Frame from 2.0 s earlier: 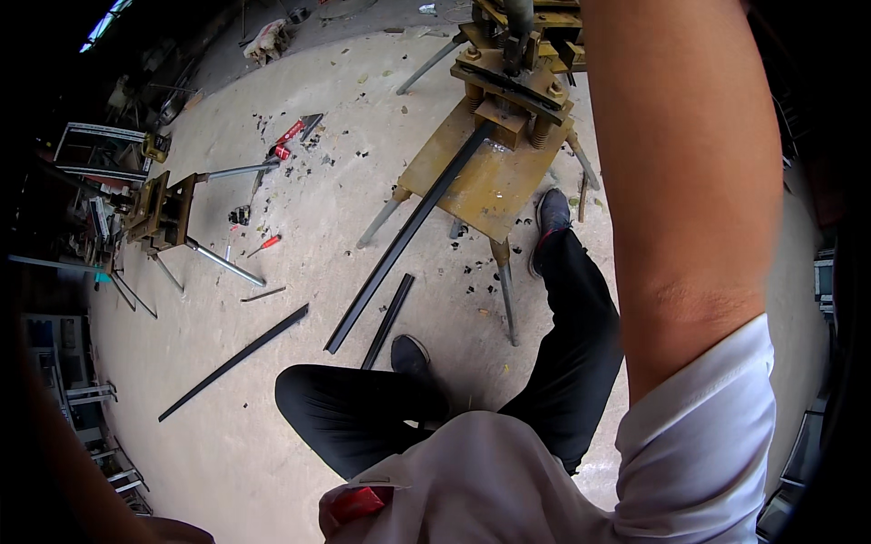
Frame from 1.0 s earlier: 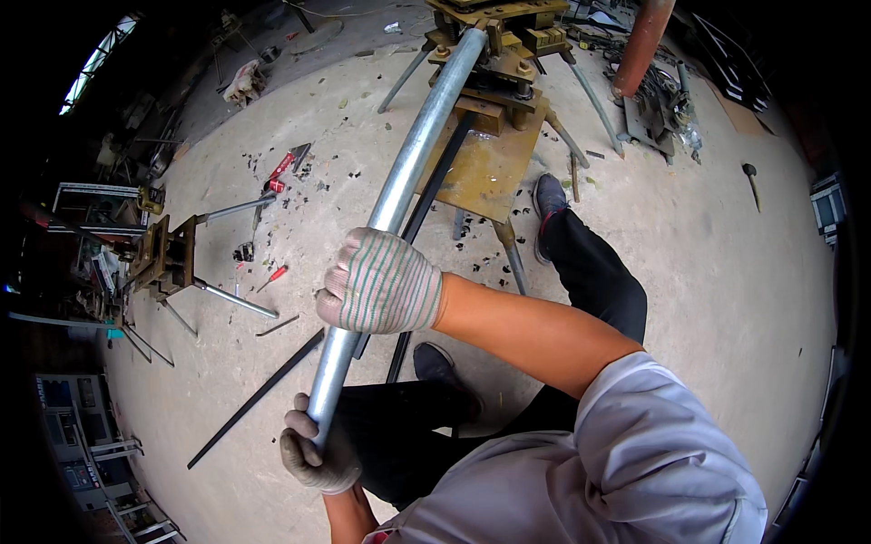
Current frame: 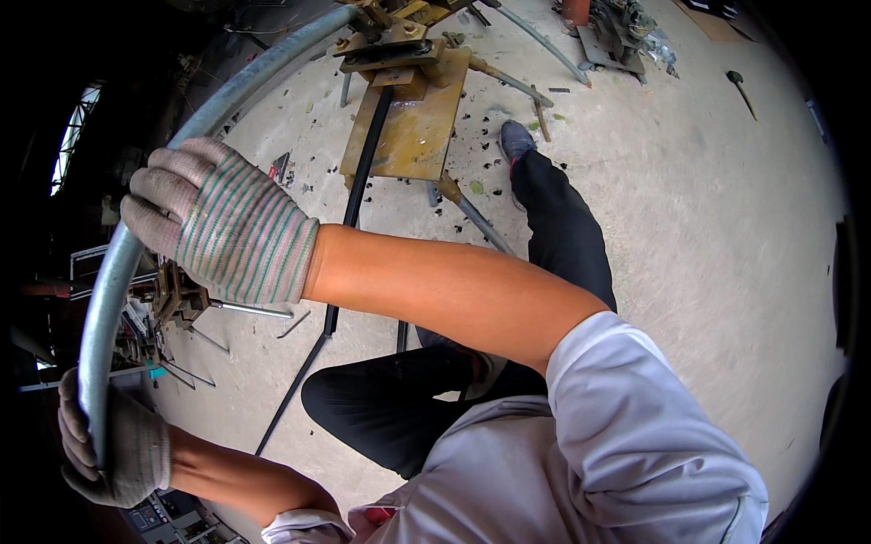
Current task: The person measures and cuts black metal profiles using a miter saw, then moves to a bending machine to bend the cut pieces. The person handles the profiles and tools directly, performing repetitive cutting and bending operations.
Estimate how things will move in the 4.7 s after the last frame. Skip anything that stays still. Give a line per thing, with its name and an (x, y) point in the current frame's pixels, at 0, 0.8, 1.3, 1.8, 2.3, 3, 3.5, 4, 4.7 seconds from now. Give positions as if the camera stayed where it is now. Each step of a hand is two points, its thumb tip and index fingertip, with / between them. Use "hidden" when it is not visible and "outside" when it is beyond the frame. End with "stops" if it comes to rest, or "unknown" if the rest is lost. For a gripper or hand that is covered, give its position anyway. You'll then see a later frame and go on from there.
black metal profile: (352, 208) (352, 208) (355, 209) (353, 212) (282, 303) (384, 353) (383, 343) stops
black metal profile: (403, 336) (403, 336) (403, 336) (403, 336) (403, 336) (403, 336) (403, 336) (398, 339) (318, 299)
left hand: (76, 467)/(92, 470) (304, 92)/(285, 90) (363, 215)/(351, 226) (357, 228)/(345, 237) (285, 324)/(277, 324) (396, 374)/(387, 372) (399, 358)/(386, 352) (412, 364)/(405, 355) (329, 333)/(326, 343)
right hand: (158, 244)/(145, 213) (392, 277)/(396, 268) (403, 283)/(409, 275) (399, 281)/(407, 273) (412, 280)/(416, 273) (451, 300)/(451, 292) (457, 298)/(460, 290) (458, 298)/(460, 291) (384, 276)/(390, 268)

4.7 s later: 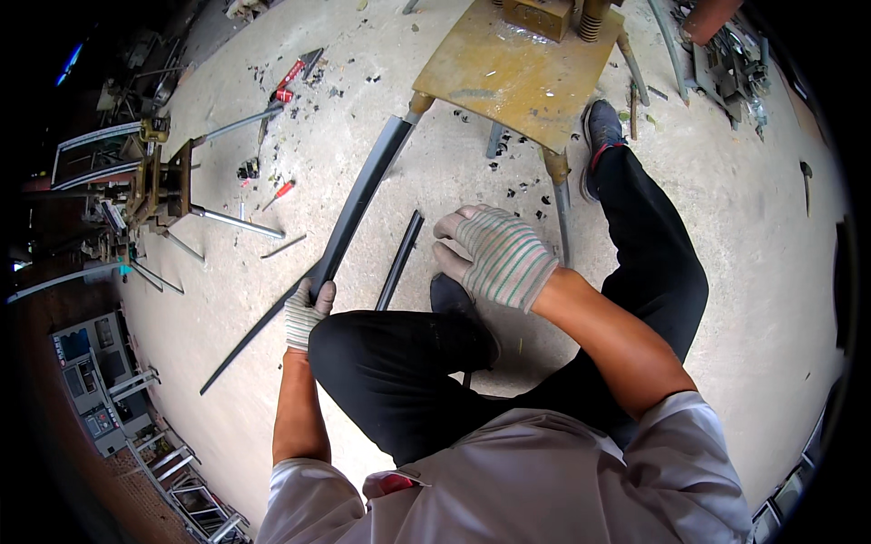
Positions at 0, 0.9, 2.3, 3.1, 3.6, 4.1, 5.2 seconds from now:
black metal profile: (336, 249) (438, 132) (432, 127) (432, 124) (431, 121) stops
left hand: (333, 283)/(326, 291) (336, 253)/(313, 255) (335, 266)/(316, 275) (333, 260)/(315, 270) (332, 259)/(315, 268) (333, 259)/(315, 269) (329, 265)/(309, 277)
right hand: (443, 248)/(451, 237) (489, 39)/(494, 62) (494, 35)/(495, 60) (487, 35)/(496, 54) (484, 37)/(493, 57) (489, 37)/(493, 57) (490, 35)/(497, 49)

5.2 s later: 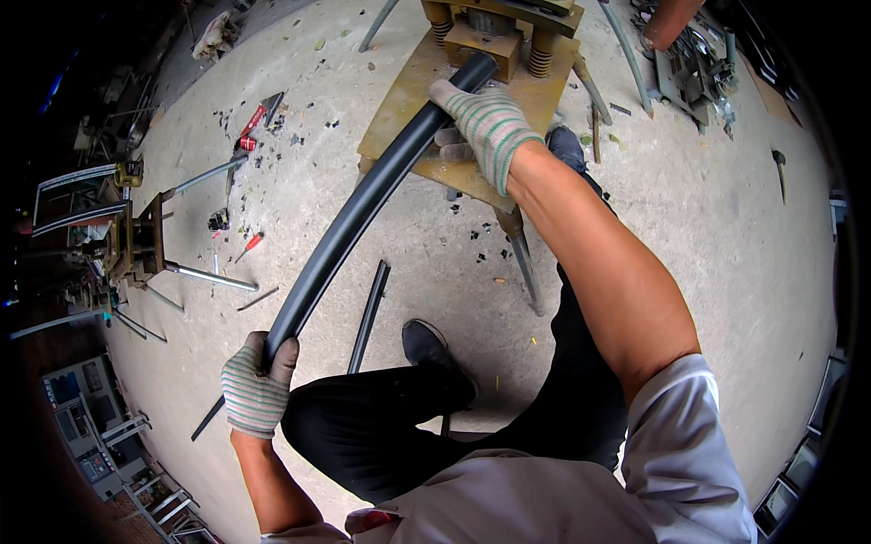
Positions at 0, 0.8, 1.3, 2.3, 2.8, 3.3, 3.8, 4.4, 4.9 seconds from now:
black metal profile: (361, 208) (366, 203) (366, 202) (376, 207) (394, 219) (403, 222) (399, 223) (397, 218) (406, 216)
left hand: (294, 340)/(278, 349) (305, 328)/(289, 336) (302, 327)/(286, 332) (315, 344)/(299, 353) (344, 364)/(328, 374) (357, 371)/(344, 385) (350, 371)/(333, 378) (342, 366)/(327, 372) (355, 368)/(343, 382)
right hand: (432, 87)/(442, 99) (429, 91)/(443, 105) (429, 91)/(441, 103) (434, 89)/(444, 102) (442, 91)/(450, 114) stops

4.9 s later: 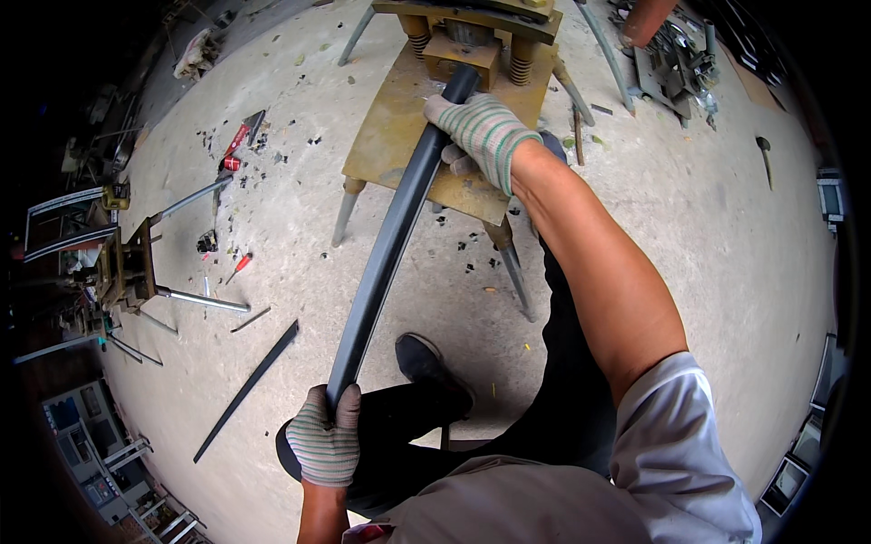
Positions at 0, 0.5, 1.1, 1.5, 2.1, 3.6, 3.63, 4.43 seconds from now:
black metal profile: (392, 235) (391, 233) (390, 233) (377, 230) (349, 212) (384, 221) (385, 223) (376, 226)
left hand: (351, 388)/(340, 402) (346, 388)/(333, 397) (345, 383)/(330, 389) (326, 371)/(311, 377) (283, 348)/(269, 356) (329, 372)/(318, 382) (331, 373)/(319, 383) (322, 365)/(309, 376)

